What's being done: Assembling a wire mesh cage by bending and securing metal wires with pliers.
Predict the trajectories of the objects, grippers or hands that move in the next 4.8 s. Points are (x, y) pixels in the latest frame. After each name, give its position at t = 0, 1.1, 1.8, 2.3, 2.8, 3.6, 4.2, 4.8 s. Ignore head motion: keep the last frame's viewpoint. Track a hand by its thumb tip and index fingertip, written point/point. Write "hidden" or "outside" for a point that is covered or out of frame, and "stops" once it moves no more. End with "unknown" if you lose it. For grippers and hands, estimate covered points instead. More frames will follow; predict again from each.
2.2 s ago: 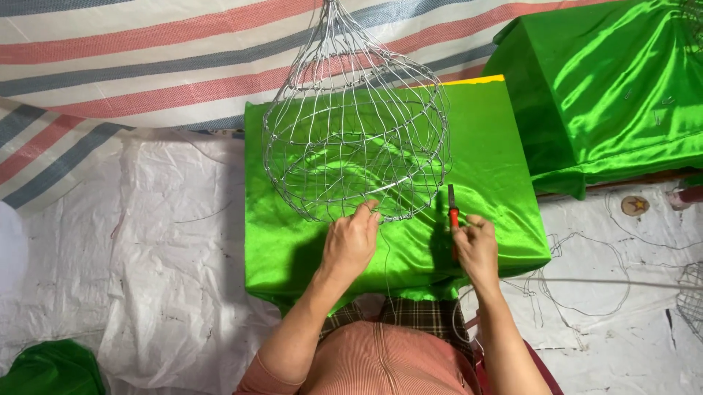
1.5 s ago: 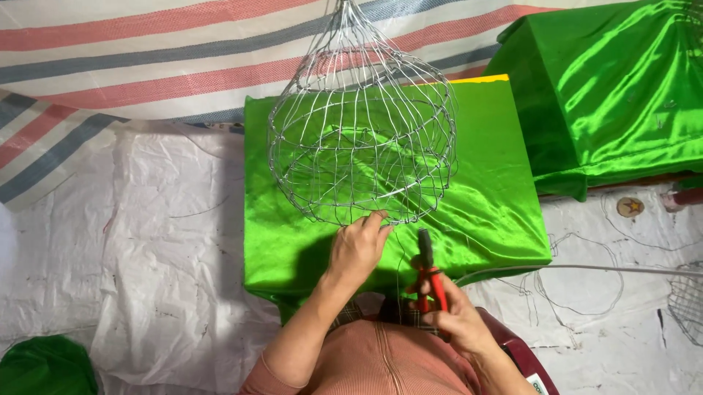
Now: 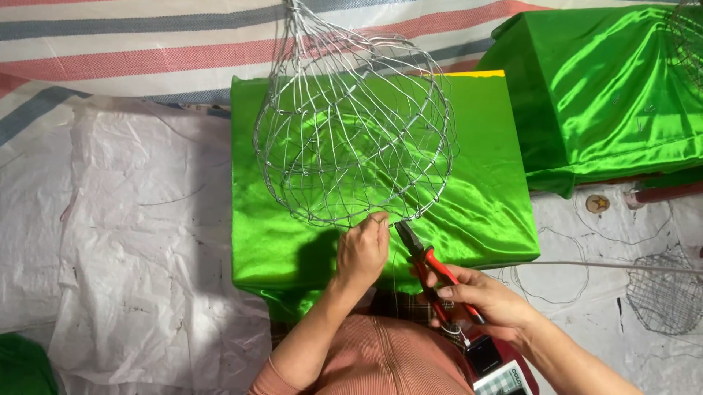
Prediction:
onion-shaped wire mesh cage: (353, 129) (359, 126) (359, 125) (360, 123) (355, 121) (358, 124) (356, 124) (352, 113)
red-handled pliers: (427, 263) (427, 254) (426, 256) (433, 264) (428, 249) (418, 234) (420, 235) (425, 235)
left hand: (386, 221)/(385, 216) (392, 223)/(393, 219) (387, 224)/(389, 216) (388, 227)/(387, 212) (381, 218)/(380, 211) (386, 220)/(386, 221) (383, 220)/(382, 221) (381, 208)/(380, 209)
right hand: (441, 292)/(429, 281) (444, 269)/(437, 274) (442, 281)/(442, 284) (450, 307)/(460, 301) (464, 298)/(444, 272) (443, 262)/(428, 238) (458, 269)/(458, 251) (461, 270)/(470, 251)

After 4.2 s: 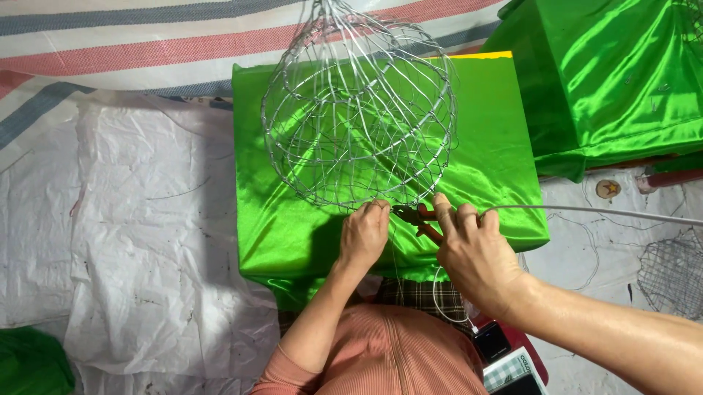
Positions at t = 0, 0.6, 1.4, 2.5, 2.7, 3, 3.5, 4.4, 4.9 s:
onion-shaped wire mesh cage: (357, 110) (353, 98) (356, 113) (357, 124) stops
red-handled pliers: (424, 219) (429, 220) (413, 260) (407, 248) stops
thin binding wire: (395, 252) (396, 245) (380, 255) hidden hidden hidden hidden hidden hidden
left hand: (387, 207)/(385, 207) (383, 194)/(383, 196) (381, 209)/(379, 203) (381, 222)/(377, 214) stops
right hand: (462, 253)/(463, 235) (466, 253)/(474, 234) (418, 295)/(418, 290) (415, 281)/(408, 273) (412, 285)/(407, 275) (411, 286)/(405, 275) (412, 282)/(404, 270) (412, 279)/(408, 274) (408, 286)/(404, 273)

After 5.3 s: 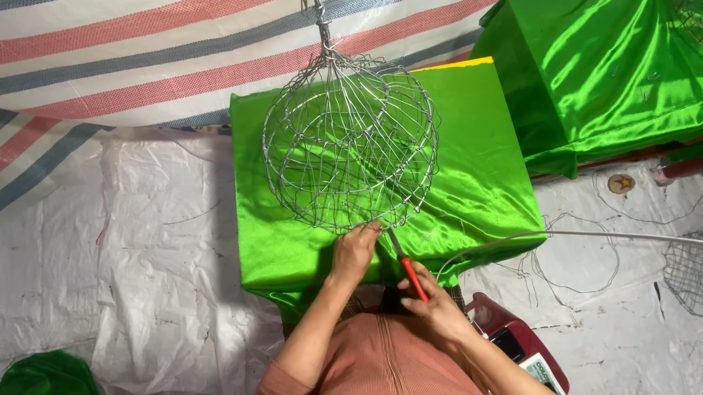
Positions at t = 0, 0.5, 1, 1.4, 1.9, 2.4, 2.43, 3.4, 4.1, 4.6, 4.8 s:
red-handled pliers: (405, 262) (410, 266) (422, 269) (439, 227) (422, 222) (412, 220) stops
left hand: (378, 232)/(380, 223) (381, 235)/(378, 226) (378, 235)/(377, 223) (372, 245)/(369, 229) (368, 255)/(365, 238) (357, 246)/(349, 222) (358, 243)/(350, 220) (369, 229)/(370, 194) (369, 234)/(369, 211) (384, 236)/(383, 231) (382, 235)/(384, 232)
right hand: (404, 304)/(400, 287) (410, 308)/(405, 290) (417, 306)/(414, 291) (425, 247)/(425, 233) (416, 246)/(430, 221) (385, 259)/(389, 236) (383, 256)/(387, 235) (375, 244)/(373, 248) (374, 247)/(365, 250) (381, 249)/(376, 245) (379, 251)/(374, 249)

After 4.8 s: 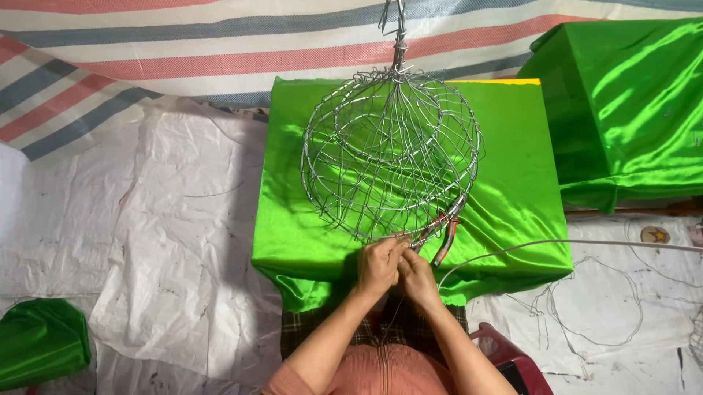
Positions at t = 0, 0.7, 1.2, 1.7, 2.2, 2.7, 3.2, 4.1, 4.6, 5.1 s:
onion-shaped wire mesh cage: (391, 156) (392, 166) (401, 160) (396, 164) (393, 153) (397, 126) (396, 135) (397, 133) (402, 127) (409, 121)
thin binding wire: (400, 298) (416, 306) (410, 308) (406, 308) (394, 300) (399, 256) (409, 236) (408, 215) (399, 196) (435, 181)
left hand: (405, 242)/(407, 239) (390, 262)/(400, 243) (397, 255)/(403, 242) (391, 255)/(393, 253) (397, 239)/(394, 245) (407, 221)/(404, 218) (409, 215)/(406, 218) (401, 209)/(409, 220) (397, 189)/(408, 201) (438, 205)/(444, 190)
right hand: (396, 258)/(391, 256) (403, 266)/(398, 265) (400, 266)/(395, 263) (397, 268)/(394, 263) (398, 266)/(386, 261) (400, 234)/(391, 239) (422, 223)/(409, 230) (427, 219)/(409, 234) (416, 236)/(395, 242) (437, 215)/(425, 223)

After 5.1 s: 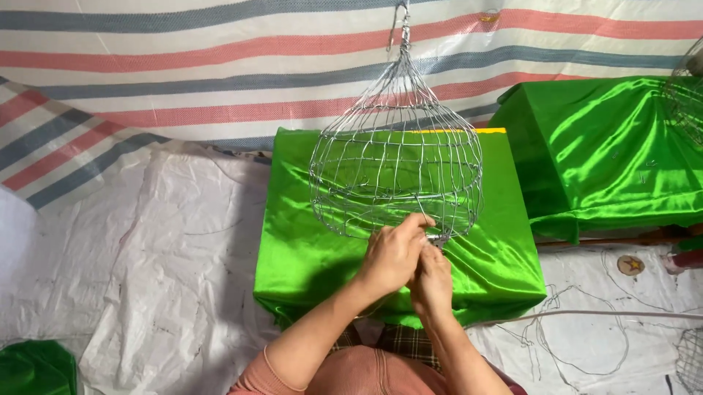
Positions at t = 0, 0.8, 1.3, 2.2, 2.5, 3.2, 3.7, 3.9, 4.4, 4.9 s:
onion-shaped wire mesh cage: (395, 162) (392, 155) (398, 161) (395, 167) (400, 167) (416, 166) (420, 161) (416, 156) (420, 161) (420, 162)
thin binding wire: (421, 214) (401, 212) (405, 217) (401, 285) (398, 228) (420, 217) (433, 214) (431, 221) (444, 202) (462, 189)
left hand: (423, 234)/(428, 221) (415, 214)/(420, 213) (417, 218)/(416, 200) (416, 226)/(418, 208) (416, 230)/(414, 210) (429, 263)/(414, 216) (425, 248)/(421, 232) (425, 240)/(424, 225) (434, 252)/(425, 243) (440, 237)/(434, 239)
right hand: (424, 245)/(415, 253) (422, 261)/(405, 264) (407, 257)/(395, 270) (428, 249)/(435, 235) (410, 239)/(419, 226) (427, 225)/(432, 220) (437, 205)/(446, 201) (437, 212)/(448, 204) (451, 194)/(462, 204) (466, 187)/(481, 186)

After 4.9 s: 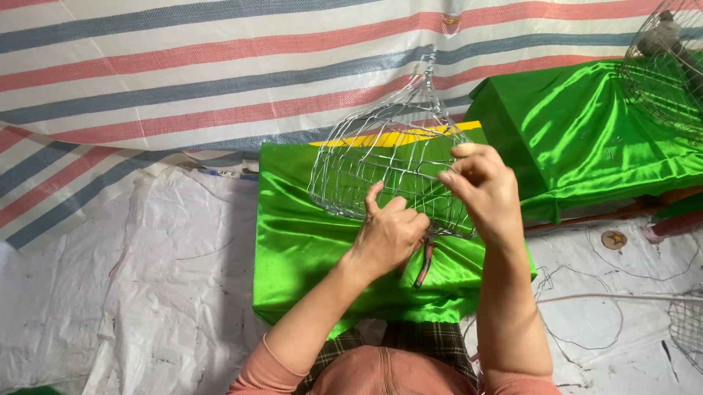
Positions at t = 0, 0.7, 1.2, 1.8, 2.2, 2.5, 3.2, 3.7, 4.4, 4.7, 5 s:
onion-shaped wire mesh cage: (395, 160) (391, 162) (387, 164) (388, 164) (388, 163) (393, 165) (392, 159) (378, 154) (367, 146) (369, 150) (367, 156)
thin binding wire: (437, 181) (437, 187) (439, 172) (441, 164) (441, 158) (440, 151) (451, 245) (412, 250) (387, 250) (389, 253) hidden
left hand: (421, 230)/(416, 232) (413, 235)/(410, 233) (403, 233)/(431, 197) (417, 244)/(433, 188) (413, 226)/(432, 195) (423, 229)/(433, 202) (412, 225)/(410, 220) (398, 221)/(388, 204) (384, 223)/(380, 216) (381, 230)/(376, 229) (373, 235)/(379, 235)
right hand: (440, 179)/(454, 177) (440, 164)/(440, 164) (445, 150)/(444, 163) (445, 133)/(442, 142) (455, 104)/(451, 111) (462, 77)/(461, 84) (457, 259)/(445, 274) (414, 265)/(405, 275) (379, 269)/(375, 286) (391, 269)/(381, 279) (461, 201)/(471, 190)

